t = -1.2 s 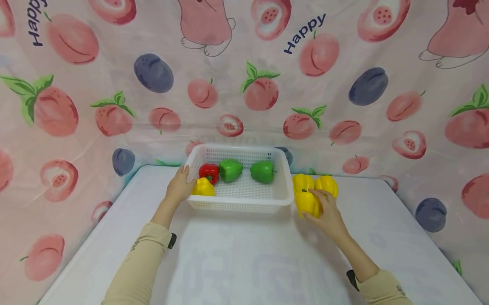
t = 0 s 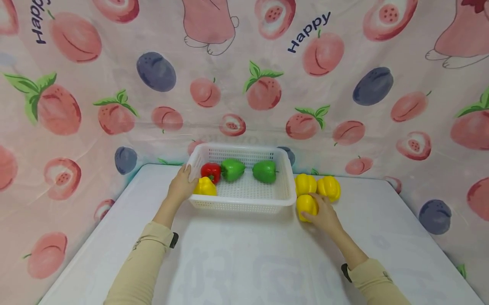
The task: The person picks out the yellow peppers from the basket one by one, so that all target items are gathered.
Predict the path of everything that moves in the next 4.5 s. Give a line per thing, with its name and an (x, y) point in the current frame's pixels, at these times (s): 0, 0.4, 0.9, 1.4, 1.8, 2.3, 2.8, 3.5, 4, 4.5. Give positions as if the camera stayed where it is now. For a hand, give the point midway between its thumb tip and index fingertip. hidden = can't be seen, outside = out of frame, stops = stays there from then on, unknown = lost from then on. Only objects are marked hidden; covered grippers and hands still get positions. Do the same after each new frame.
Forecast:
right hand: (308, 202) (308, 202) (306, 201) (306, 199) (306, 199) (311, 191) (309, 187) (302, 186) (293, 185) (280, 182)

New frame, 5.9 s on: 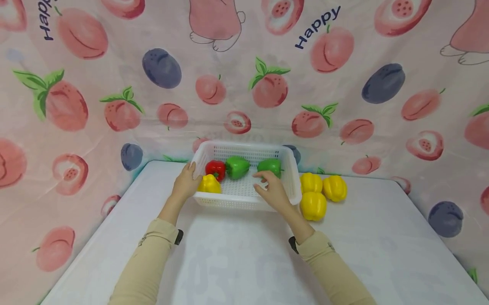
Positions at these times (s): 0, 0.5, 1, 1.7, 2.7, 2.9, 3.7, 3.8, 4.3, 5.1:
right hand: (255, 180) (244, 180) (235, 180) (223, 180) (211, 177) (208, 177) (209, 183) (209, 183) (210, 186) (213, 180)

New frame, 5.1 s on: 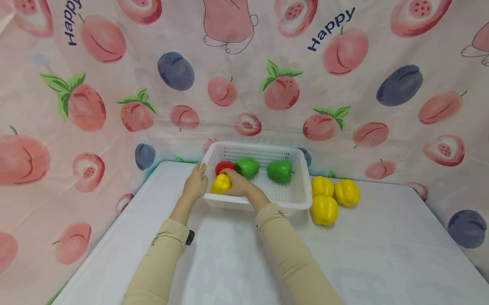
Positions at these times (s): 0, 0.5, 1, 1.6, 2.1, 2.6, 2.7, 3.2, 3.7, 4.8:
yellow bell pepper: (222, 184) (222, 178) (226, 171) (234, 158) (233, 158) (235, 160) (236, 160) (246, 161) (250, 166) (266, 177)
right hand: (223, 182) (225, 175) (227, 168) (236, 159) (234, 157) (237, 160) (237, 160) (247, 162) (252, 167) (267, 174)

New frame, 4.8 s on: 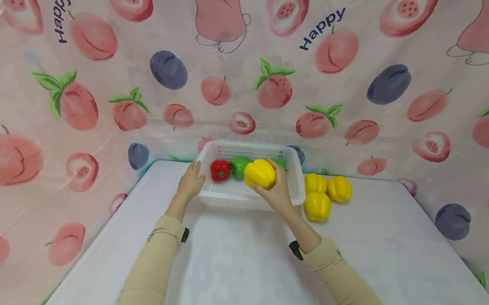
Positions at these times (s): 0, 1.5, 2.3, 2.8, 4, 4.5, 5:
yellow bell pepper: (260, 175) (282, 182) (296, 186) (304, 186) (326, 191) (330, 191) (341, 192)
right hand: (261, 172) (282, 181) (296, 183) (305, 184) (327, 188) (329, 188) (341, 191)

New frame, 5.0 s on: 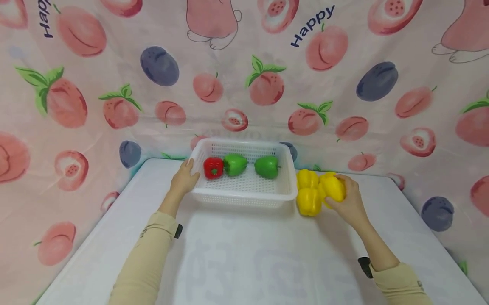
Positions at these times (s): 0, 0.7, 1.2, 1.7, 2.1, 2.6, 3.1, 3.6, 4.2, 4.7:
yellow bell pepper: (332, 187) (337, 192) (337, 196) (338, 199) (337, 201) (335, 204) stops
right hand: (332, 186) (337, 189) (337, 194) (339, 196) (337, 198) (335, 200) (333, 203) stops

